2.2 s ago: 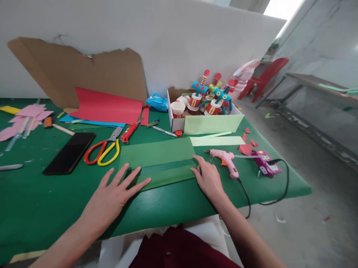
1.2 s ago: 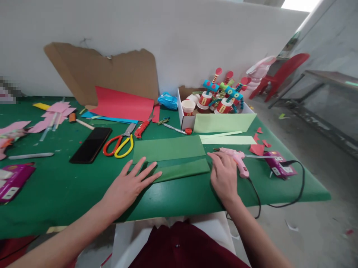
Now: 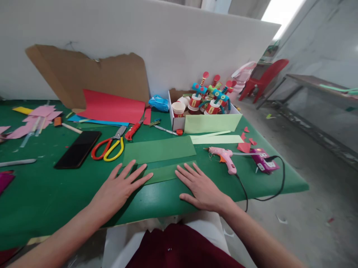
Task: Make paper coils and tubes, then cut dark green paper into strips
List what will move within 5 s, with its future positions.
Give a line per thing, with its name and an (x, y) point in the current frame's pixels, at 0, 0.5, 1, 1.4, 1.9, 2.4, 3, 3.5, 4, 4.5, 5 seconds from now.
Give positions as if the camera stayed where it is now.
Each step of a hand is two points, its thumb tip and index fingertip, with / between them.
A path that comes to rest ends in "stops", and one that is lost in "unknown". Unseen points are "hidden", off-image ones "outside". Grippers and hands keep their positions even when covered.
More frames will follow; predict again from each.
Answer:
dark green paper strip: (163, 173) (162, 173) (161, 171) (163, 170) (163, 171) (163, 171) (162, 173) (162, 173) (163, 173) (168, 169) (170, 163)
left hand: (130, 183)/(152, 175) (135, 182)/(153, 173) (151, 192)/(154, 174) (163, 202)/(153, 177) (128, 203)/(118, 182) (155, 198)/(145, 171) (138, 198)/(127, 175) (137, 199)/(128, 175) (139, 196)/(131, 173) (108, 144)/(112, 138) (136, 130)/(135, 124)
right hand: (178, 197)/(174, 172) (159, 162)/(156, 146) (155, 166)/(148, 149) (158, 164)/(149, 149) (160, 163)/(149, 150) (157, 162)/(150, 149) (149, 165)/(153, 149) (161, 174)/(160, 157) (167, 178)/(169, 156) (145, 195)/(145, 169) (146, 190)/(147, 165)

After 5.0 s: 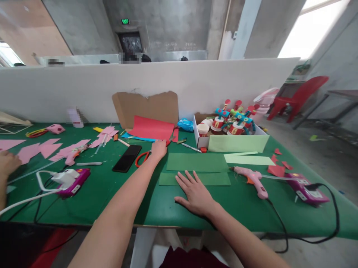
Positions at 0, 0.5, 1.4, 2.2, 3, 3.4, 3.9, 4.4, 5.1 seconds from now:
red utility knife: (167, 143) (140, 172) (141, 178) (133, 190) (133, 190) (133, 190) (133, 190) (142, 187) (144, 188)
left hand: (166, 147)/(165, 142) (136, 175)/(141, 167) (132, 182)/(140, 174) (158, 194)/(167, 185) (152, 198)/(166, 188) (178, 195)/(182, 184) (150, 193)/(154, 182) (140, 187)/(148, 181) (142, 189)/(149, 183)

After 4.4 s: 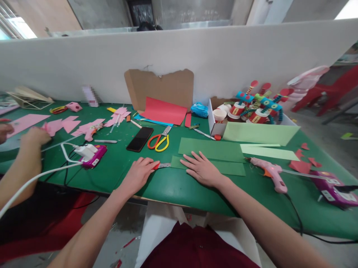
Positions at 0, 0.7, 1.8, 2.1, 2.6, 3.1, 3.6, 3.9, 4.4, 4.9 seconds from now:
dark green paper strip: (208, 166) hidden (202, 169) (202, 170) (202, 170) (202, 170) (202, 170) (202, 170) (202, 170) (192, 171)
red utility knife: (155, 167) (157, 169) (160, 170) (161, 172) (157, 170) (168, 172) (169, 174) (173, 174) (175, 174) (168, 173)
left hand: (153, 168)/(160, 163) (155, 170)/(161, 165) (157, 171)/(163, 166) (157, 173)/(164, 168) (152, 172)/(159, 166) (164, 173)/(170, 169) (166, 174)/(171, 170) (168, 175)/(174, 170) (169, 176)/(176, 170) (163, 174)/(170, 169)

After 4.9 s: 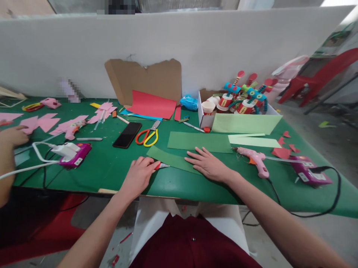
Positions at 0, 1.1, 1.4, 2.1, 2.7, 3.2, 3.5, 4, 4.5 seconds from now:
red utility knife: (157, 167) (161, 170) (165, 170) (172, 172) (173, 173) (174, 173) (175, 173) (179, 178) (186, 178)
left hand: (153, 168)/(160, 163) (158, 171)/(165, 166) (161, 172)/(169, 166) (167, 173)/(175, 168) (168, 174)/(176, 168) (169, 175)/(176, 169) (168, 177)/(176, 170) (173, 179)/(181, 172) (179, 180)/(187, 173)

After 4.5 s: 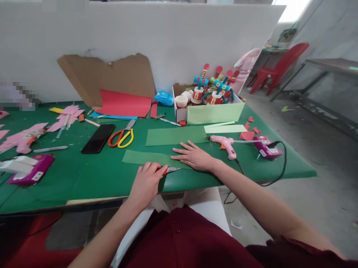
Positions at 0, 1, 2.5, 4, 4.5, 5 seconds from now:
dark green paper strip: (161, 159) (162, 160) (161, 158) (158, 158) (161, 154) (155, 163)
red utility knife: (165, 171) (171, 172) (140, 128) stops
left hand: (158, 174)/(166, 167) (165, 174)/(173, 167) (138, 133)/(139, 130) (131, 154)/(132, 160) (137, 156)/(138, 153) (126, 155)/(130, 156)
right hand: (181, 161)/(171, 158) (185, 161)/(175, 158) (156, 167)/(151, 157) (181, 156)/(174, 138) (178, 145)/(185, 149) (178, 130)/(189, 138)

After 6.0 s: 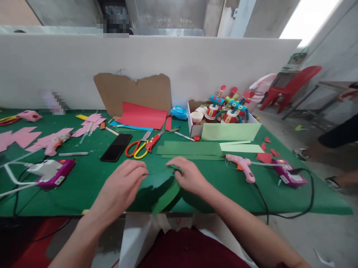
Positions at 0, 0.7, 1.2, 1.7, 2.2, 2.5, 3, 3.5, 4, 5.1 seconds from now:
dark green paper strip: (169, 186) (177, 175) (174, 175) stops
left hand: (145, 176)/(149, 178) (147, 180)/(151, 178) (161, 182)/(165, 185) (156, 186)/(161, 183) (148, 177)/(146, 184) stops
right hand: (177, 173)/(164, 165) (200, 166)/(200, 168) (179, 180)/(176, 177) (188, 180)/(186, 182) (201, 172)/(201, 176) (200, 173)/(203, 176) stops

